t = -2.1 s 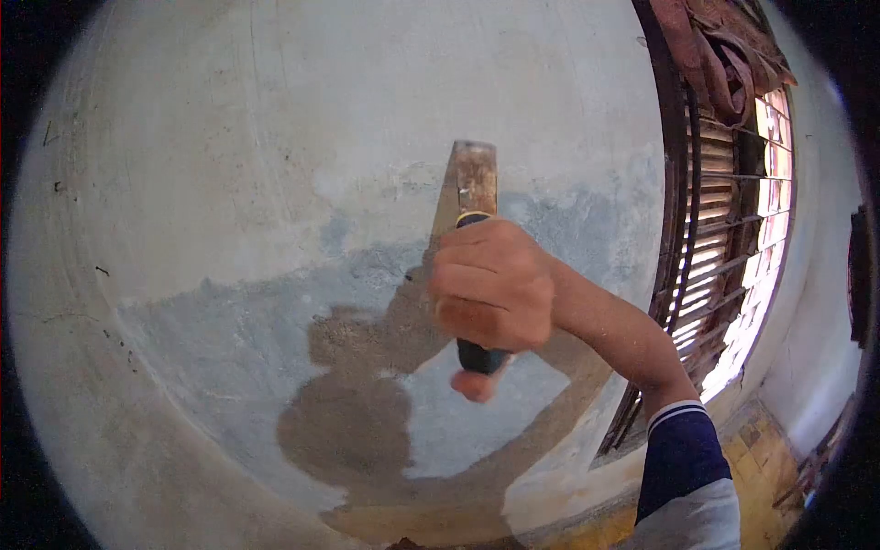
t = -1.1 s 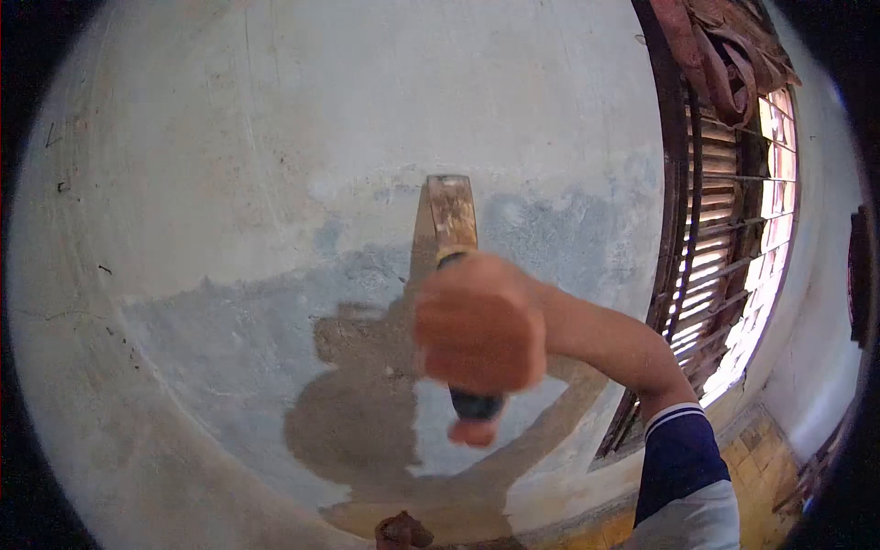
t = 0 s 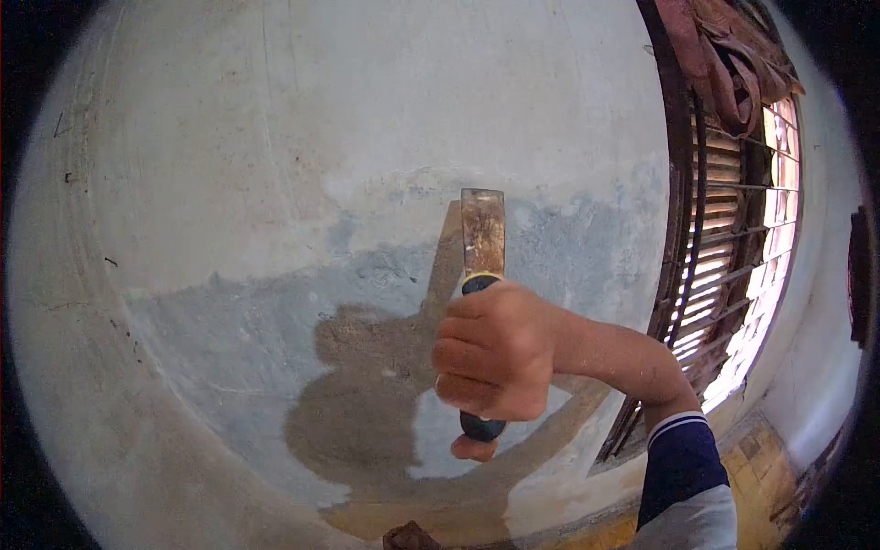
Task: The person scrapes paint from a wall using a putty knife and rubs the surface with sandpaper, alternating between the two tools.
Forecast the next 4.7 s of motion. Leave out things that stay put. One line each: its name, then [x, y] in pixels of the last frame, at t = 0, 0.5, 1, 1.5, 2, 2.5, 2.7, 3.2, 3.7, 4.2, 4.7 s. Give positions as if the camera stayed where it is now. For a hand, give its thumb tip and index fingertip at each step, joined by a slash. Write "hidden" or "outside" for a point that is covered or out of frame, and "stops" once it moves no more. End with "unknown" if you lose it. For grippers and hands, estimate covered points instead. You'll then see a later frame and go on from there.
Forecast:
putty knife with black handle: [483, 280] [474, 246] [457, 290] [475, 238] [471, 245] [463, 272] [464, 250] stops
right hand: [457, 438]/[481, 378] [426, 393]/[453, 344] [407, 407]/[440, 355] [408, 389]/[433, 337] [405, 385]/[434, 338] [403, 394]/[440, 345] [398, 398]/[439, 347] [397, 387]/[439, 341] [394, 377]/[432, 332] stops

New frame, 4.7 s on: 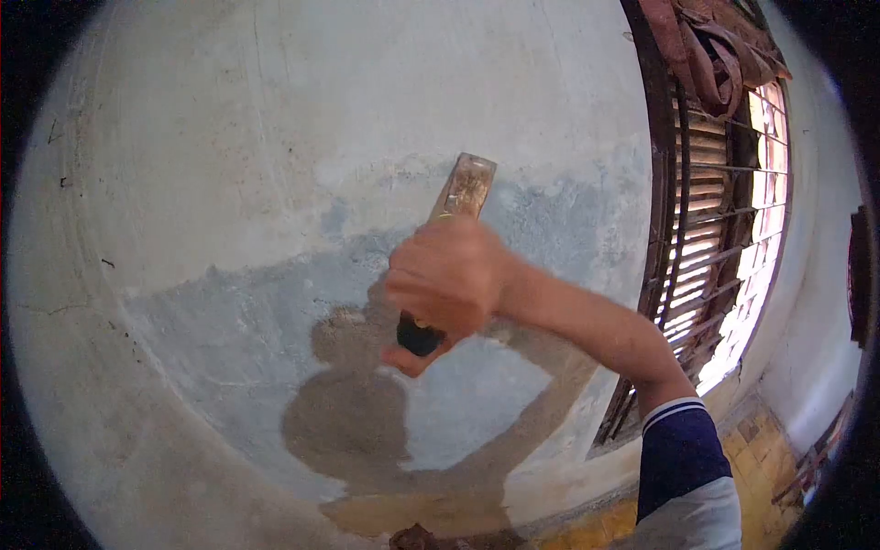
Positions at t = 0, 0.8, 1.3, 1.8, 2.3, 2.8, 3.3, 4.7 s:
putty knife with black handle: [452, 223] [454, 225] [449, 224] [444, 236] [449, 231] [523, 489] hidden [591, 435]
folded piece of sandpaper: hidden hidden hidden hidden hidden hidden [394, 399] [355, 162]
left hand: [391, 494]/[416, 499] [391, 497]/[417, 500] [390, 501]/[417, 503] [390, 507]/[417, 509] [391, 519]/[419, 519] [386, 521]/[414, 521] [391, 397]/[399, 379] [353, 189]/[367, 148]
right hand: [387, 347]/[419, 305] [391, 356]/[422, 311] [385, 344]/[407, 305] [381, 350]/[415, 309] [386, 342]/[424, 301] [497, 533]/[506, 523] [550, 549]/[556, 536] [587, 496]/[590, 473]

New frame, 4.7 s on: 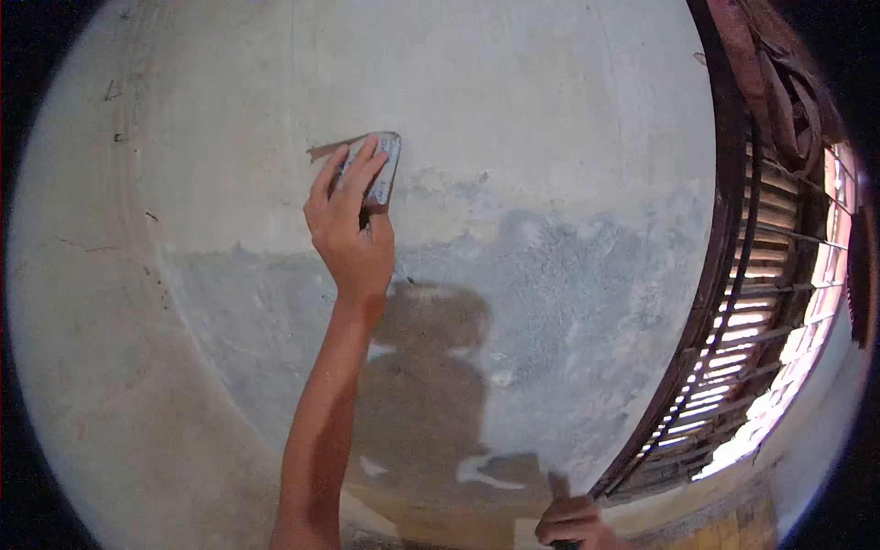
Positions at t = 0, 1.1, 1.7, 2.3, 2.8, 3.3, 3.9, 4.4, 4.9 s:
putty knife with black handle: [562, 503] [477, 274] [475, 268] [472, 277] [471, 289] [468, 288] [463, 258] [472, 221] [471, 257]
right hand: outside/[545, 541] [434, 411]/[460, 373] [429, 410]/[443, 368] [420, 417]/[441, 372] [421, 408]/[447, 371] [413, 408]/[441, 363] [392, 400]/[434, 356] [403, 366]/[444, 321] [395, 397]/[431, 359]

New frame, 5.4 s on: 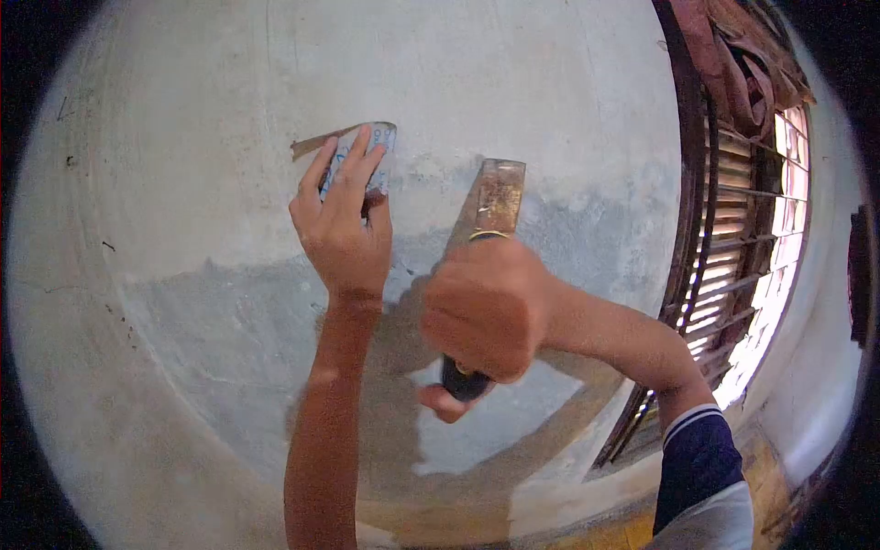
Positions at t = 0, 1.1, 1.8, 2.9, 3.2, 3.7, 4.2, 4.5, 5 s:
putty knife with black handle: [490, 239] [555, 444] [585, 497] [544, 319] [534, 241] [521, 241] [503, 237] [503, 230] [497, 252]
folded piece of sandpaper: [359, 159] [356, 157] [408, 497] hidden hidden hidden hidden hidden hidden
left hand: [368, 188]/[378, 149] [370, 184]/[382, 148] [409, 503]/[401, 496] outside outside/[392, 548] [383, 549]/[386, 539] [383, 549]/[387, 539] [375, 549]/[380, 538] outside/[376, 540]
right hand: [421, 394]/[453, 340] [520, 530]/[518, 501] [598, 501]/[594, 488] [538, 372]/[542, 309] [527, 289]/[513, 224] [506, 274]/[503, 228] [491, 280]/[493, 231] [486, 254]/[493, 213] [481, 268]/[489, 232]

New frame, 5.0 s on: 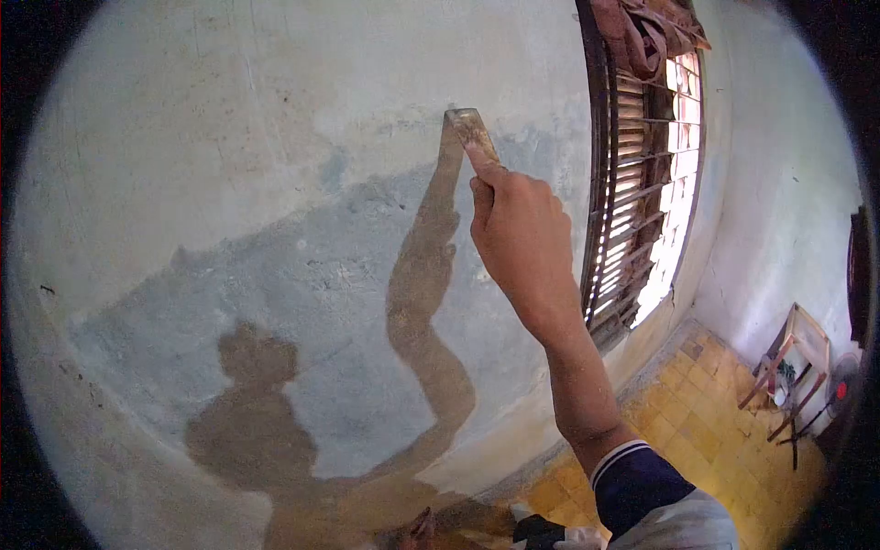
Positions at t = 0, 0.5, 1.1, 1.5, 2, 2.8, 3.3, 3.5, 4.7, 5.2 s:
putty knife with black handle: [492, 170] [491, 143] [489, 107] [480, 430] [564, 397] [541, 122] [537, 116] [542, 133] [513, 426] [549, 278]
left hand: [420, 517]/[416, 505] [422, 519]/[418, 508] [439, 523]/[434, 511] [435, 528]/[427, 516] [443, 524]/[433, 514] [387, 497]/[381, 485] [387, 500]/[387, 489] [399, 490]/[400, 482] [448, 508]/[446, 501] [417, 506]/[416, 500]
right hand: [486, 183]/[480, 158] [487, 167]/[481, 139] [484, 134]/[480, 102] [500, 452]/[483, 430] [576, 377]/[573, 373] [630, 103]/[591, 121] [623, 96]/[589, 119] [630, 110]/[599, 125] [546, 418]/[525, 420] [503, 334]/[528, 300]

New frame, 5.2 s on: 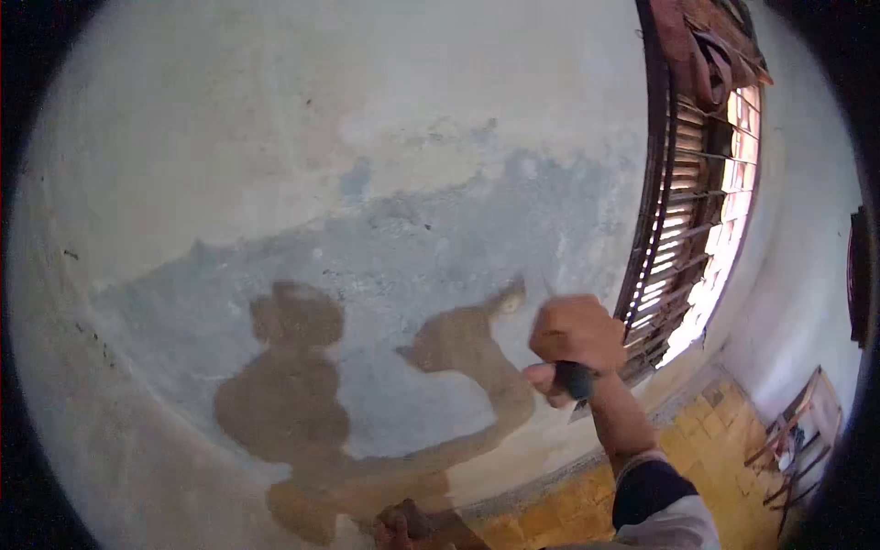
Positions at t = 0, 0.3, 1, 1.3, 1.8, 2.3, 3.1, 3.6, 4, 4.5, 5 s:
putty knife with black handle: [565, 337] [476, 198] [498, 182] [492, 200] [479, 202] [495, 197] [557, 420] [688, 495] [726, 530] [787, 458] [808, 412]
folded piece of sandpaper: hidden hidden hidden hidden hidden hidden hidden [550, 497] [670, 504] [732, 444] [776, 377]
left hand: [400, 513]/[401, 506] [397, 505]/[398, 499] [403, 503]/[403, 498] [404, 504]/[403, 499] [400, 503]/[400, 498] [403, 503]/[401, 498] [428, 494]/[426, 490] [558, 486]/[554, 481] [678, 499]/[673, 490] [733, 444]/[731, 439] [773, 377]/[773, 372]
right hand: [503, 389]/[539, 356] [412, 324]/[435, 230] [420, 264]/[456, 209] [428, 310]/[451, 244] [417, 317]/[437, 254] [439, 301]/[457, 244] [523, 443]/[526, 426] [689, 501]/[697, 502] [724, 541]/[727, 536] [782, 465]/[786, 465] [807, 414]/[807, 416]

